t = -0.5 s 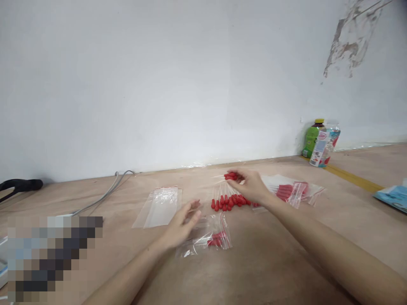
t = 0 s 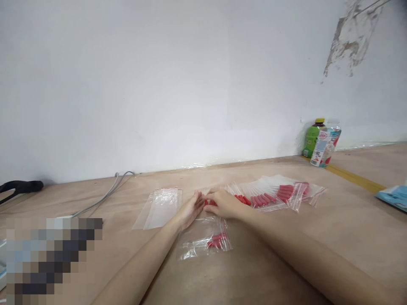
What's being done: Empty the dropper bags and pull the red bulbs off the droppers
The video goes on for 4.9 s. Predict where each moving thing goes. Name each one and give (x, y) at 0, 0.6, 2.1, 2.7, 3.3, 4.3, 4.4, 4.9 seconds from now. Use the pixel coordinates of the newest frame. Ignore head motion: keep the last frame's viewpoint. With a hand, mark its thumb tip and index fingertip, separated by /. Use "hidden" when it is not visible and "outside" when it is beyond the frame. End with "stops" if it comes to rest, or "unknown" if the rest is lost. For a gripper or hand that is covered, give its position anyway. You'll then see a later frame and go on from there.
clear zip bag: (203, 238) (203, 238) (209, 239) (209, 240) (209, 238) (197, 234) (176, 210) (164, 208)
clear zip bag: (261, 195) (261, 195) (261, 195) (261, 195) (261, 195) (260, 195) (260, 196) (268, 178)
bunch of red-bulb droppers: (211, 243) (211, 243) (244, 177) (216, 202) (218, 200) hidden hidden hidden
left hand: (196, 189)/(203, 192) (199, 195)/(202, 192) (207, 231)/(211, 217) (215, 214)/(211, 196) (209, 219)/(212, 215) (191, 214)/(187, 215) (170, 200)/(169, 198) (156, 201)/(159, 197)
right hand: (206, 207)/(203, 203) (228, 231)/(227, 233) (244, 178)/(242, 175) (220, 205)/(215, 196) (238, 233)/(230, 223) (267, 190)/(274, 190) (269, 190)/(273, 193) (272, 169)/(274, 171)

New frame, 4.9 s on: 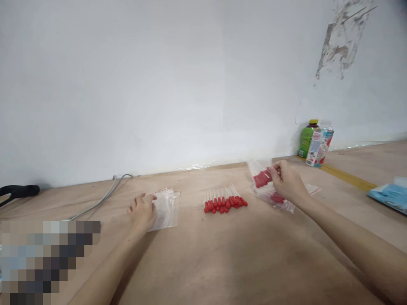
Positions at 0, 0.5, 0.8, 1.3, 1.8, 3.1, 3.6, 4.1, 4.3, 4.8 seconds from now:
clear zip bag: (263, 179) (215, 251) (210, 243) (209, 255) (210, 254) (206, 253) (204, 247) (209, 246) (210, 241) (211, 234)
bunch of red-bulb droppers: hidden hidden hidden hidden hidden hidden hidden (211, 236) (214, 232) (221, 225)
bunch of red-bulb droppers: hidden hidden hidden hidden hidden hidden hidden (213, 251) (215, 246) (220, 239)
left hand: (153, 204)/(156, 200) (220, 268)/(224, 229) (220, 258)/(216, 223) (221, 229)/(234, 231) (223, 235)/(229, 236) (220, 232)/(219, 238) (209, 221)/(217, 225) (210, 265)/(208, 225) (213, 256)/(212, 220) (215, 251)/(216, 218)
right hand: (267, 170)/(269, 172) (214, 227)/(218, 224) (226, 238)/(230, 219) (221, 240)/(230, 222) unknown

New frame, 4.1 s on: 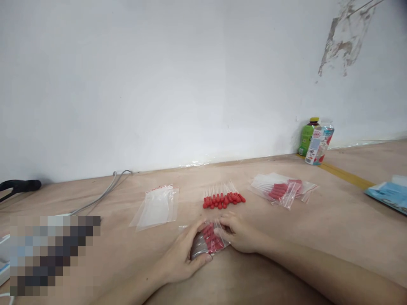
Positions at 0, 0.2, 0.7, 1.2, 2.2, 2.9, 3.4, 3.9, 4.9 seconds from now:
clear zip bag: (206, 240) (207, 234) (210, 228) (215, 228) (216, 228) (216, 228) (214, 229) (215, 232) (209, 238)
bunch of red-bulb droppers: (208, 231) (211, 227) (219, 221) (231, 212) (244, 190) (245, 195) (245, 195) (245, 195) hidden
bunch of red-bulb droppers: (211, 246) (213, 240) (217, 234) (226, 230) (224, 229) (224, 229) (220, 230) (227, 226) (241, 195)
left hand: (207, 259)/(205, 221) (210, 250)/(210, 215) (212, 245)/(214, 214) (212, 244)/(214, 214) (212, 244)/(215, 218) (212, 245)/(216, 219) (212, 243)/(216, 218) (211, 251)/(215, 220) (205, 222)/(208, 219)
right hand: (217, 233)/(217, 236) (218, 232)/(218, 227) (221, 222)/(220, 222) (235, 207)/(234, 208) (250, 196)/(242, 192) (238, 221)/(238, 220) (225, 236)/(219, 232) (233, 227)/(233, 222) (243, 198)/(237, 195)

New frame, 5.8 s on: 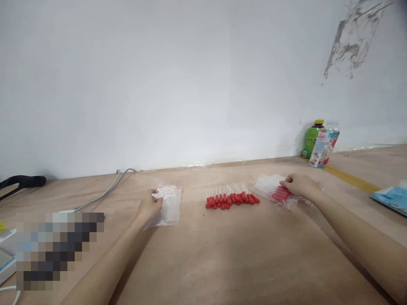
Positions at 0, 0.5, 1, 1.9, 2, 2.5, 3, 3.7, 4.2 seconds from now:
clear zip bag: (167, 205) (165, 207) (162, 215) stops
clear zip bag: (277, 191) (257, 178) (226, 247) (219, 245) (219, 245) (218, 242) (213, 241) stops
left hand: (163, 197)/(159, 193) (164, 194)/(160, 186) (226, 267)/(233, 230) (226, 228)/(235, 227) (229, 230)/(233, 230) (223, 223)/(228, 230) (218, 223)/(224, 227) (214, 222)/(215, 231) (216, 221)/(225, 221)
right hand: (280, 182)/(287, 187) (268, 164)/(270, 169) (225, 220)/(228, 218) (224, 235)/(235, 217) (223, 235)/(235, 218) (227, 225)/(233, 220) unknown

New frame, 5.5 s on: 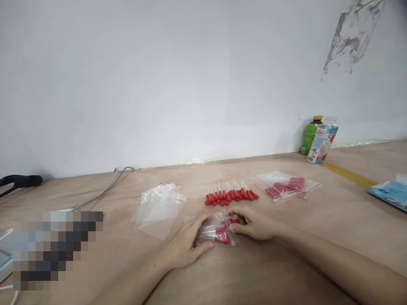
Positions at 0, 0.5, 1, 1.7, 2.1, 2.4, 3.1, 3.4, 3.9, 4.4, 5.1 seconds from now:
clear zip bag: (213, 230) (213, 231) (212, 230) (212, 229) (212, 230) (212, 229) (211, 229) (211, 230) (213, 230) (212, 233) (198, 242)
bunch of red-bulb droppers: (230, 222) (232, 219) (229, 216) (240, 166) (222, 194) (224, 194) hidden hidden hidden hidden hidden
bunch of red-bulb droppers: (218, 236) (218, 235) (217, 233) (218, 233) (218, 234) (218, 233) (220, 228) (222, 226) (232, 226) (241, 215) (236, 180)
left hand: (211, 245)/(211, 215) (211, 245)/(212, 216) (211, 245)/(212, 217) (210, 244)/(211, 217) (210, 245)/(211, 218) (210, 242)/(212, 216) (208, 236)/(211, 217) (208, 238)/(211, 217) (208, 240)/(212, 217) (207, 251)/(212, 224) (192, 220)/(187, 225)
right hand: (230, 227)/(227, 224) (233, 223)/(230, 218) (224, 220)/(226, 219) (244, 171)/(244, 169) (225, 197)/(223, 197) (236, 214)/(234, 215) (226, 237)/(221, 231) (230, 232)/(224, 223) (235, 232)/(230, 225) (242, 221)/(239, 213) (235, 181)/(234, 178)

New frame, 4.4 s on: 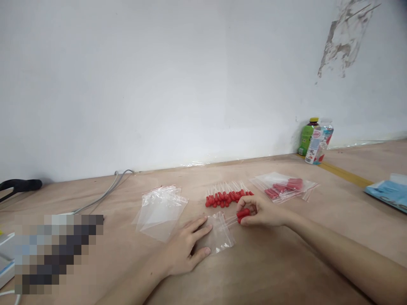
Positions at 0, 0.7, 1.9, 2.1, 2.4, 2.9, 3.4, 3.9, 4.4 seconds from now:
clear zip bag: (212, 235) (199, 244) (162, 207) stops
clear zip bag: (276, 188) (276, 188) (270, 188) (270, 187) (270, 187) (217, 225) (217, 232) (216, 235) (216, 238)
bunch of red-bulb droppers: (241, 216) (236, 181) (234, 195) hidden hidden hidden hidden hidden hidden
left hand: (208, 252)/(213, 225) (193, 222)/(187, 227) (180, 213)/(178, 201) (178, 212)/(178, 200) (172, 206)/(175, 199) (181, 208)/(185, 201) (208, 229)/(214, 219) (224, 225)/(234, 220) (227, 224)/(229, 228)
right hand: (242, 222)/(239, 214) (234, 182)/(233, 180) (266, 179)/(268, 177) unknown

